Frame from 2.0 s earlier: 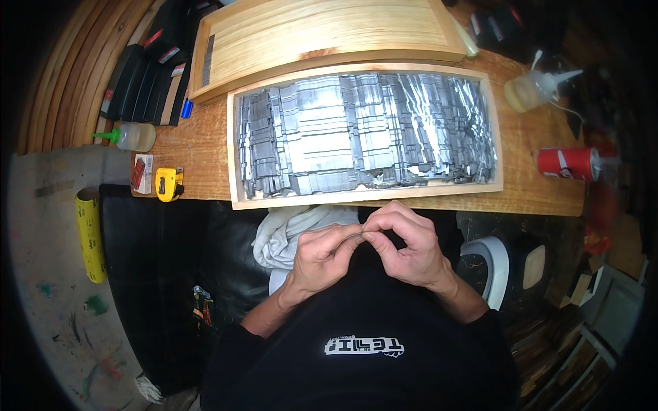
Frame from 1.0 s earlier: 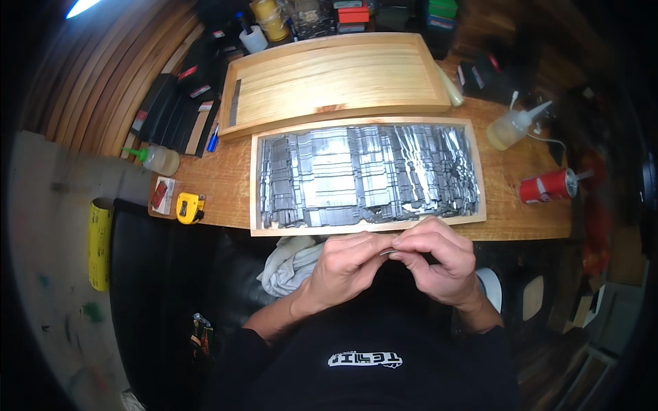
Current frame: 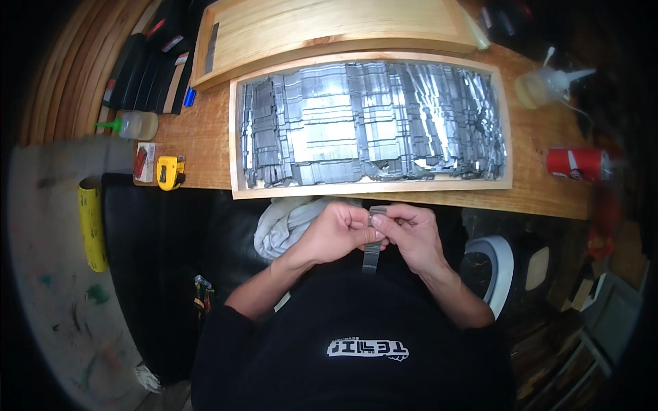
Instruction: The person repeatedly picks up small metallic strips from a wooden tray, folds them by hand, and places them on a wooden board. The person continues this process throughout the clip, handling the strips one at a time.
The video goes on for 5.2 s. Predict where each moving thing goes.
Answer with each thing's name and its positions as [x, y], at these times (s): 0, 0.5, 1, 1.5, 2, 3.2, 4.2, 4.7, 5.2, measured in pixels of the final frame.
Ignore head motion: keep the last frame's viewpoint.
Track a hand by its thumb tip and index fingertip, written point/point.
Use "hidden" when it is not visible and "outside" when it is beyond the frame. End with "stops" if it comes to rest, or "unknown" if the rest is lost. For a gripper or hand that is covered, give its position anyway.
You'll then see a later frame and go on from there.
narrow stack of metal strips: [373, 240] [340, 244] [343, 238] [346, 240] [349, 238] [418, 226] [361, 241] [359, 243] [368, 242]
left hand: [382, 232]/[383, 234] [351, 248]/[350, 244] [352, 243]/[352, 240] [353, 245]/[358, 233] [356, 244]/[361, 230] [422, 220]/[440, 204] [368, 246]/[369, 240] [366, 249]/[368, 242] [370, 246]/[376, 237]
right hand: [375, 219]/[369, 215] [342, 248]/[339, 238] [343, 245]/[342, 234] [347, 246]/[348, 236] [354, 243]/[351, 233] [423, 228]/[426, 217] [361, 249]/[359, 235] [360, 252]/[358, 239] [362, 248]/[361, 232]

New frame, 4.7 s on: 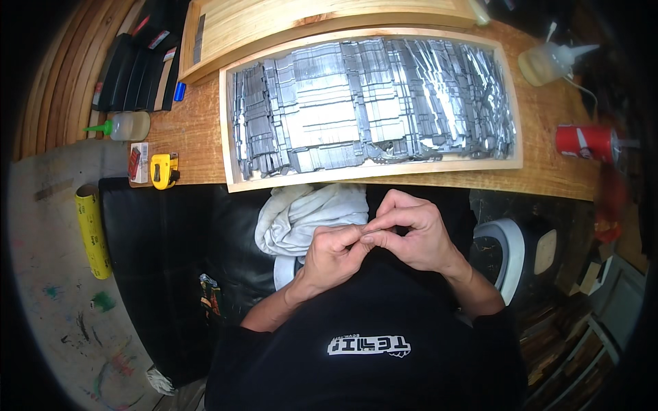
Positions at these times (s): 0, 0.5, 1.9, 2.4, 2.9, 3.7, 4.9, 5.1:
narrow stack of metal strips: [365, 232] [375, 230] [366, 232] [368, 228] [380, 224] [403, 217] [444, 206] [416, 220]
left hand: [372, 238]/[374, 230] [377, 234]/[382, 225] [372, 236]/[378, 223] [376, 235]/[381, 222] [375, 225]/[380, 209] [410, 228]/[414, 221] [402, 230]/[404, 201] [398, 205]/[411, 195]
right hand: [366, 241]/[364, 228] [368, 237]/[367, 220] [367, 239]/[370, 229] [372, 232]/[374, 224] [469, 200]/[471, 197] [409, 222]/[410, 213] [426, 229]/[441, 235] [413, 241]/[430, 245]

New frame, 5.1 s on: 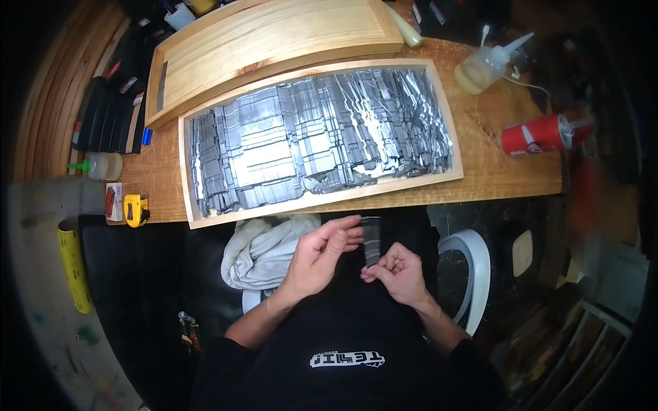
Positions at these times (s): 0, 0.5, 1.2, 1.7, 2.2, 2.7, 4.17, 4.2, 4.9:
narrow stack of metal strips: [371, 242] [363, 254] [352, 260] [342, 273] [337, 257] [199, 147] [175, 85] [176, 87] [167, 84]
left hand: [344, 229]/[359, 219] [367, 238]/[368, 233] [360, 246]/[364, 246] [348, 259]/[357, 254] [342, 252]/[348, 248] [216, 169]/[188, 115] [178, 113]/[157, 104] [178, 114]/[156, 104] [186, 184]/[178, 179]
right hand: [371, 263]/[388, 264] [362, 286]/[380, 287] [375, 236]/[373, 234] [335, 246]/[330, 238] [338, 243]/[330, 235] [184, 118]/[180, 106] [177, 75]/[184, 79] [173, 79]/[179, 82] [238, 163]/[261, 164]

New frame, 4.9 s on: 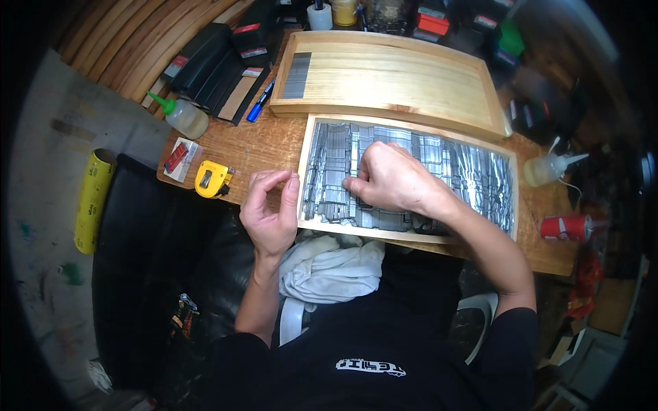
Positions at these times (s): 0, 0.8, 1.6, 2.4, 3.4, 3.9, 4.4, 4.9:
wide stack of metal strips: hidden [326, 150] [392, 188] hidden [397, 188] [388, 282] [409, 284] [409, 284]
thin shiny metal strip: hidden hidden [437, 158] [428, 160] [477, 195] hidden hidden hidden
left hand: [294, 180]/[288, 172] [320, 140]/[326, 134] [406, 208]/[406, 194] [400, 186]/[398, 173] [406, 174]/[407, 169] [391, 271]/[393, 259] [420, 273]/[421, 267] [421, 276]/[420, 271]
right hand: [354, 182]/[373, 191] [364, 183]/[372, 172] [461, 169]/[461, 167] [449, 165]/[445, 162] [488, 213]/[488, 207] [402, 300]/[405, 290] [395, 328]/[397, 318] [391, 325]/[395, 316]

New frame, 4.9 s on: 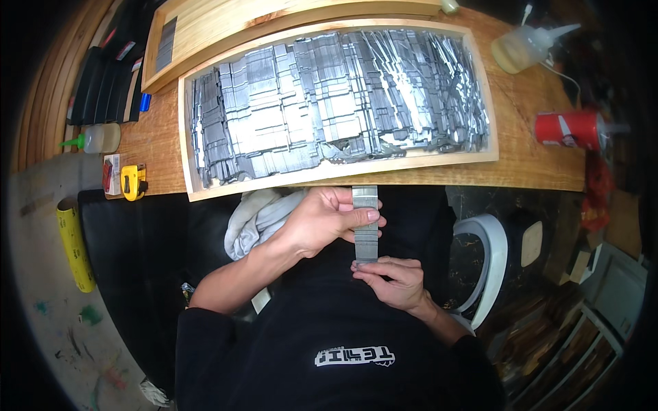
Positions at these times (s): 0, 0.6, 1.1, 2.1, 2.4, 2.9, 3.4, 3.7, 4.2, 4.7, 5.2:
wide stack of metal strips: [366, 224] [363, 240] [363, 240] [367, 246] [364, 246] [322, 221] [271, 235] [277, 230] [268, 249] [323, 253] [294, 263]
white cloth: [257, 221] [257, 221] [257, 221] [257, 221] [257, 221] [257, 221] [291, 218] [314, 225] [308, 220] [266, 214] [310, 210]
left hand: [375, 213]/[378, 205] [369, 229]/[375, 202] [368, 229]/[372, 204] [373, 231]/[379, 215] [369, 230]/[376, 214] [319, 211]/[326, 196] [273, 229]/[275, 221] [279, 224]/[281, 216] [275, 247]/[278, 237] [325, 241]/[328, 232] [303, 267]/[306, 259]
right hand: [357, 276]/[359, 266] [494, 225]/[448, 211] [492, 223]/[446, 215] [488, 214]/[434, 212] [459, 230]/[423, 215] [341, 271]/[335, 261] [320, 216]/[321, 191] [353, 190]/[355, 178] [354, 171]/[342, 172] [301, 234]/[300, 201] [345, 199]/[348, 187]

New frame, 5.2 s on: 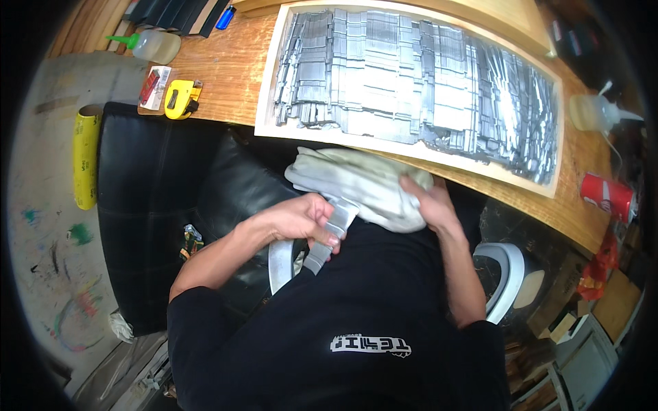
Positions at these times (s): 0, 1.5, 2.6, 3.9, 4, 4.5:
wide stack of metal strips: [329, 236] [430, 231] [425, 226] [512, 208] [509, 207] [424, 219]
white cloth: [362, 187] [398, 194] [466, 223] stops
left hand: [338, 243]/[343, 235] [440, 238]/[440, 234] [435, 226]/[437, 222] [500, 203]/[523, 200] [494, 206]/[517, 200] [422, 226]/[432, 212]
right hand: [397, 187]/[400, 177] [484, 223]/[493, 217] [428, 288]/[436, 269] [516, 212]/[529, 202] [516, 213]/[527, 201] [428, 226]/[431, 210]

